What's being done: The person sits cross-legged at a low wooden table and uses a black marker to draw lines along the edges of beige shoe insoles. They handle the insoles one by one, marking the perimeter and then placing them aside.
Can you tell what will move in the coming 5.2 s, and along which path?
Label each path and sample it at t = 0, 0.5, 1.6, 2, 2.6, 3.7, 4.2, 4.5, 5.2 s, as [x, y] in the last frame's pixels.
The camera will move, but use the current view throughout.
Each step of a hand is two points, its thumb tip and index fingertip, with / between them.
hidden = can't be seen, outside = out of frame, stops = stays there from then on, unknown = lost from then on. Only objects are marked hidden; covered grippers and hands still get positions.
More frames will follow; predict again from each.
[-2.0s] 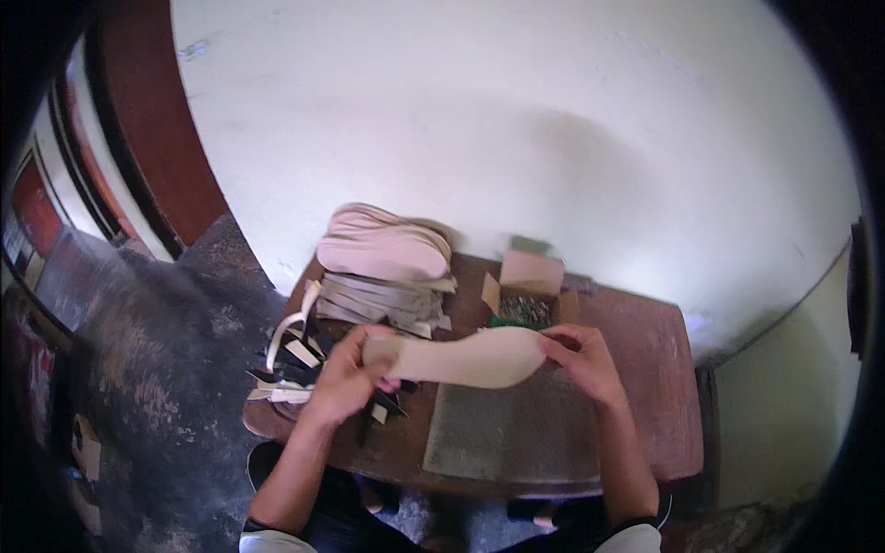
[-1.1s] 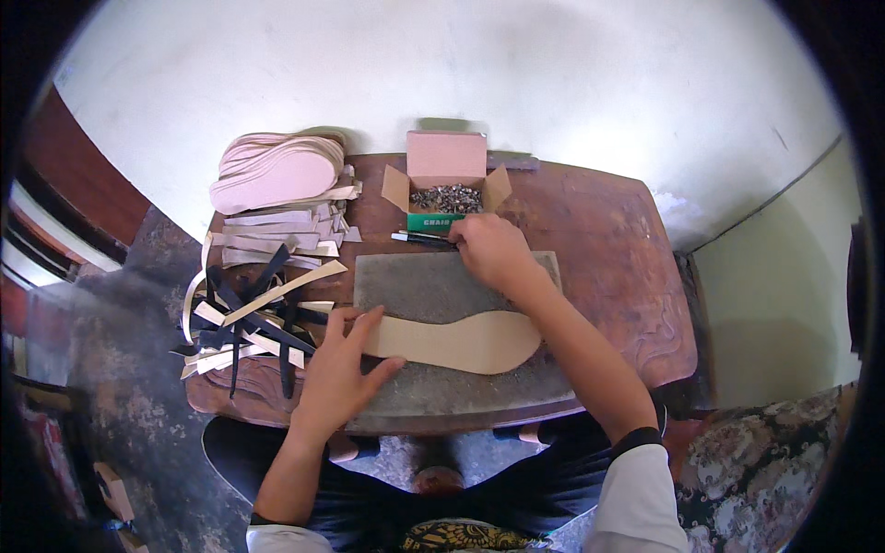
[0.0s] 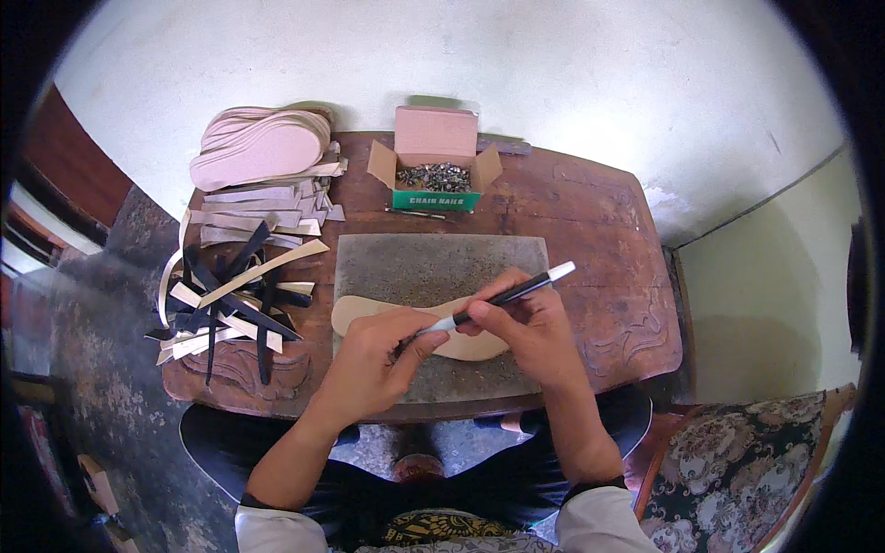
black marker: [503, 296] [471, 354] [463, 389] [542, 283] [534, 317] stops
white marker cap: [440, 326] [405, 297] [432, 345] [580, 241] [575, 333] [571, 330] [570, 329] [571, 329] [577, 331]
left hand: [441, 338]/[444, 323] [399, 310]/[421, 283] [407, 352]/[445, 343] [456, 337]/[475, 299] [458, 371]/[467, 336] [458, 372]/[469, 337] unknown
right hand: [470, 310]/[473, 301] [457, 389]/[467, 388] [453, 424]/[458, 422] [510, 309]/[510, 302] [483, 310]/[496, 299] [485, 310]/[499, 307] stops

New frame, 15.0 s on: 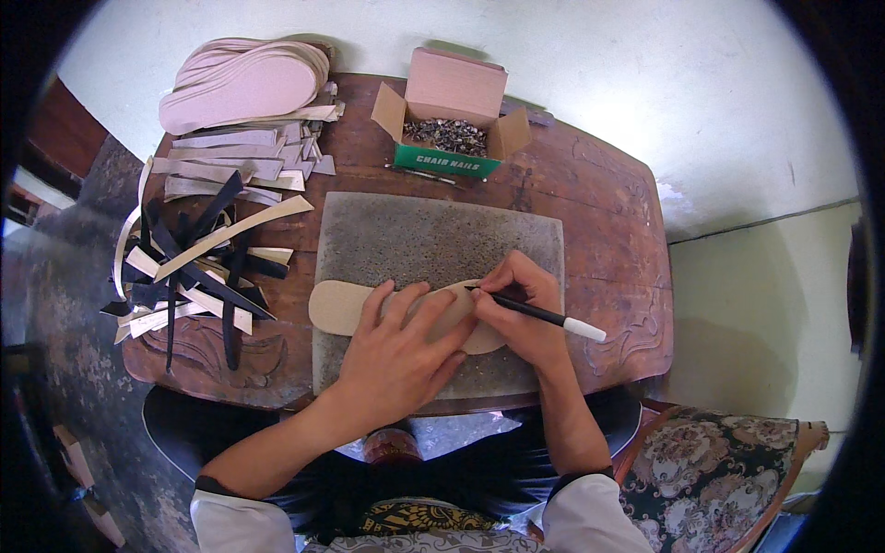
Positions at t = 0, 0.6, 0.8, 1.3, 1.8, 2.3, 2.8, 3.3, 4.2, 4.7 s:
black marker: [534, 311] [533, 310] [552, 293] [598, 327] [545, 330] [554, 336] [559, 337] [551, 341] stops
white marker cap: [585, 329] [582, 328] [608, 307] [657, 365] [597, 351] [607, 350] [613, 347] [606, 348] stops
left hand: [457, 360]/[470, 321] [455, 360]/[469, 322] [450, 360]/[465, 321] [416, 341]/[423, 309] [397, 345]/[418, 311] [393, 347]/[429, 322] stops
right hand: [476, 294]/[490, 291] [477, 295]/[490, 291] [489, 282]/[503, 281] [536, 296]/[553, 287] [486, 318]/[500, 307] [493, 326]/[511, 321] [495, 331]/[514, 326] [490, 338]/[506, 331] stops

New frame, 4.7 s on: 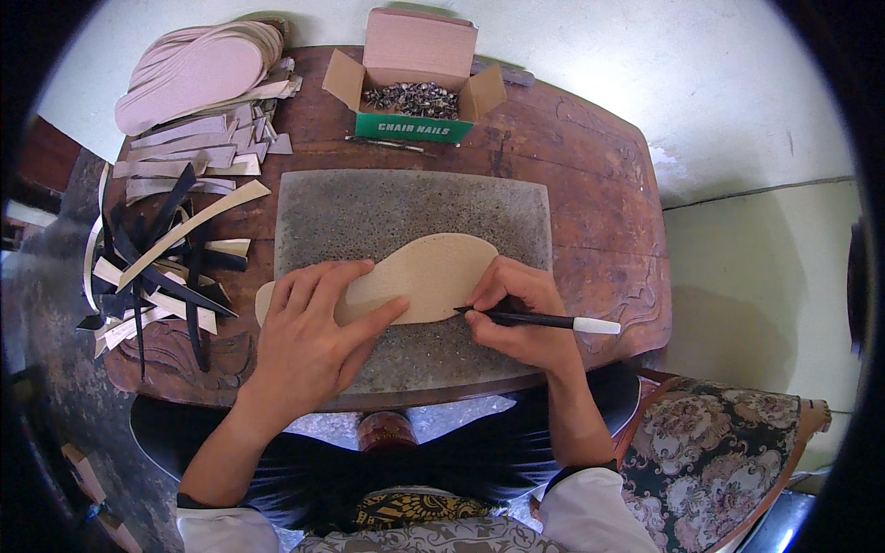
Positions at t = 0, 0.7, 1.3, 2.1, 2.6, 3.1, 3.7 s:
black marker: [536, 319] [537, 315] [547, 309] [547, 309] [545, 307] [545, 307] [561, 312]
white marker cap: [597, 326] [598, 319] [609, 313] [606, 313] [606, 310] [606, 310] [629, 320]

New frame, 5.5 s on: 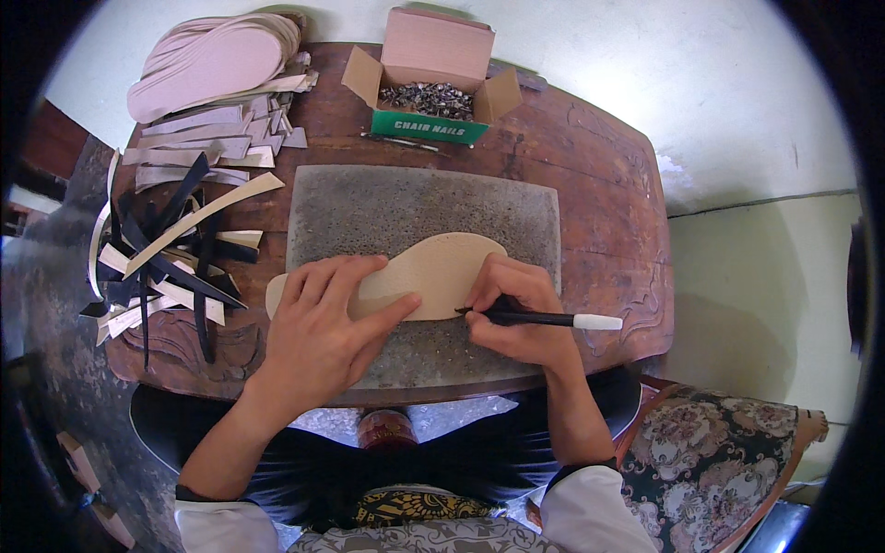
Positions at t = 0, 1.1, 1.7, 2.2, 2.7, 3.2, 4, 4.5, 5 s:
beige shoe insole: [396, 283] [396, 283] [396, 283] [396, 283] [396, 283] [396, 283] [395, 274] [435, 267] [587, 168]
black marker: [538, 318] [532, 322] [530, 323] [529, 323] [529, 323] [529, 321] [555, 289] [535, 305] [630, 223]
white marker cap: [599, 322] [592, 330] [591, 329] [589, 329] [588, 330] [588, 327] [582, 338] [544, 369] [623, 243]
left hand: [376, 333]/[414, 301] [379, 334]/[412, 302] [379, 333]/[414, 302] [378, 333]/[410, 303] [378, 333]/[412, 302] [377, 332]/[412, 302] [373, 324]/[397, 290] [384, 296]/[415, 232] [342, 269]/[358, 221]
right hand: [470, 318]/[486, 310] [462, 323]/[478, 315] [461, 322]/[476, 314] [461, 322]/[478, 314] [461, 323]/[476, 314] [459, 322]/[477, 313] [505, 259]/[505, 241] [487, 328]/[510, 229] [595, 224]/[627, 189]

